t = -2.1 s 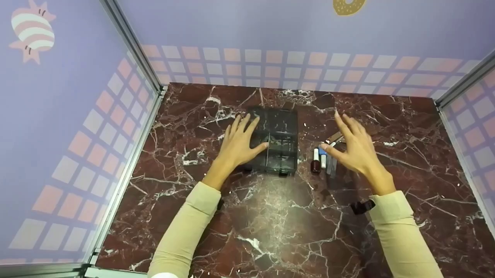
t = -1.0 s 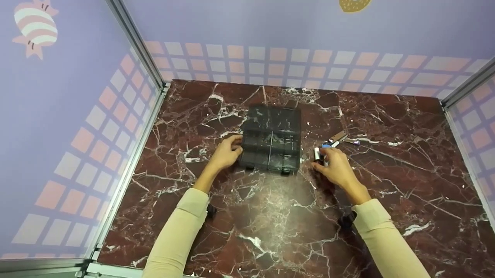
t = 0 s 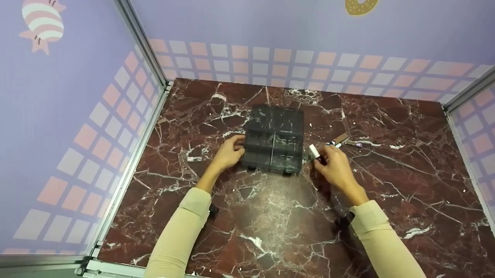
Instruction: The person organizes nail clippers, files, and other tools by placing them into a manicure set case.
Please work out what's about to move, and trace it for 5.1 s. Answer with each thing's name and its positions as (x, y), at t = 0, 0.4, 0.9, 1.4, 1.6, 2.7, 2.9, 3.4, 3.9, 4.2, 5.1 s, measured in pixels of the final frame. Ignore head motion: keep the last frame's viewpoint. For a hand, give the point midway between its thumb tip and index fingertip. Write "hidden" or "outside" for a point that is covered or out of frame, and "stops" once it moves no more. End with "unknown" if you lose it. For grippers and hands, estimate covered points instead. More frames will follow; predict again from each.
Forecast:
dark red nail polish bottle with white cap: (318, 155) (299, 152) (285, 159) stops
blue nail polish bottle with white cap: (330, 154) (330, 154) (330, 154) (330, 154) (329, 154) (323, 152) (314, 149) (287, 159) (285, 164) stops
right hand: (314, 154) (294, 152) (280, 155) (286, 153) (300, 148) (318, 148) (308, 145) (280, 154) (319, 153) (337, 158) (336, 161)

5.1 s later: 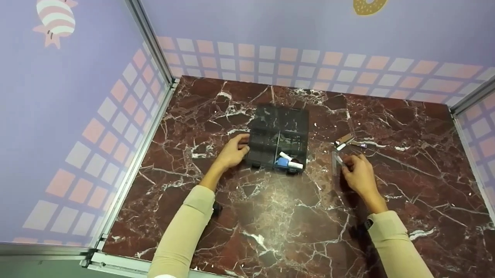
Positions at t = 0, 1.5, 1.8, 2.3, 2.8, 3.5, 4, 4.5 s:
flat metal nail file: (341, 161) (289, 140) (289, 146) stops
flat metal nail file: (334, 163) hidden hidden hidden (333, 159) (335, 158) (334, 158) (298, 142)
right hand: (340, 161) (291, 139) (296, 138) (330, 152) (332, 159) (331, 157) (330, 156) (302, 141)

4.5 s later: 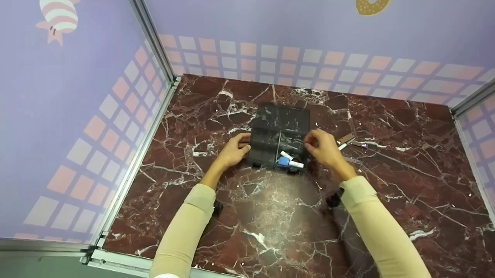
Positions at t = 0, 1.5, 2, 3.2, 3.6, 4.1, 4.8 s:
flat metal nail file: hidden (345, 159) (346, 161) (295, 136) (291, 146) stops
slim manicure tool with white tip: (346, 144) (346, 144) (346, 144) (346, 144) (345, 145) (343, 146) (330, 148)
right hand: (303, 141) (344, 155) (345, 158) (301, 134) (333, 137) (340, 143) (327, 144)

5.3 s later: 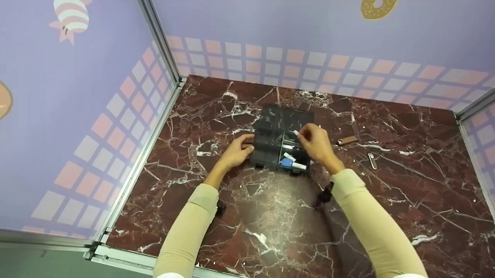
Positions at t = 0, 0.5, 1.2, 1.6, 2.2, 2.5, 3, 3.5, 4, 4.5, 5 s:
slim manicure tool with white tip: (299, 134) (274, 135) (268, 137) stops
large copper-colored nail clipper: (347, 141) (347, 141) (347, 141) (347, 141) (347, 141) (347, 141) (345, 144) (339, 143) (312, 135) (281, 137) (267, 145)
right hand: (296, 132) (273, 131) (264, 133) (287, 130) (333, 134) (341, 137) (341, 141) (332, 141) (306, 135) (278, 135) (263, 142)

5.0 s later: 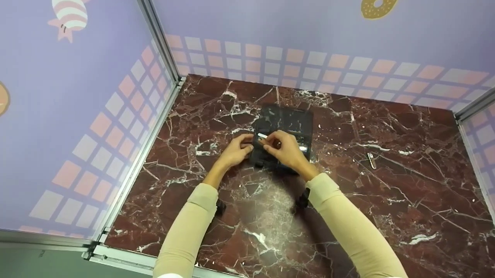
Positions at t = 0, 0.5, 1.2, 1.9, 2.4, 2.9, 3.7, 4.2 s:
large copper-colored nail clipper: (266, 144) (264, 147) (263, 156) stops
small silver nail clipper: (372, 161) (372, 161) (372, 161) (370, 160) (369, 159) (347, 154) (283, 142) (264, 143)
right hand: (263, 141) (260, 145) (280, 141) (362, 148) (365, 155) (347, 151) (283, 141) (263, 142)

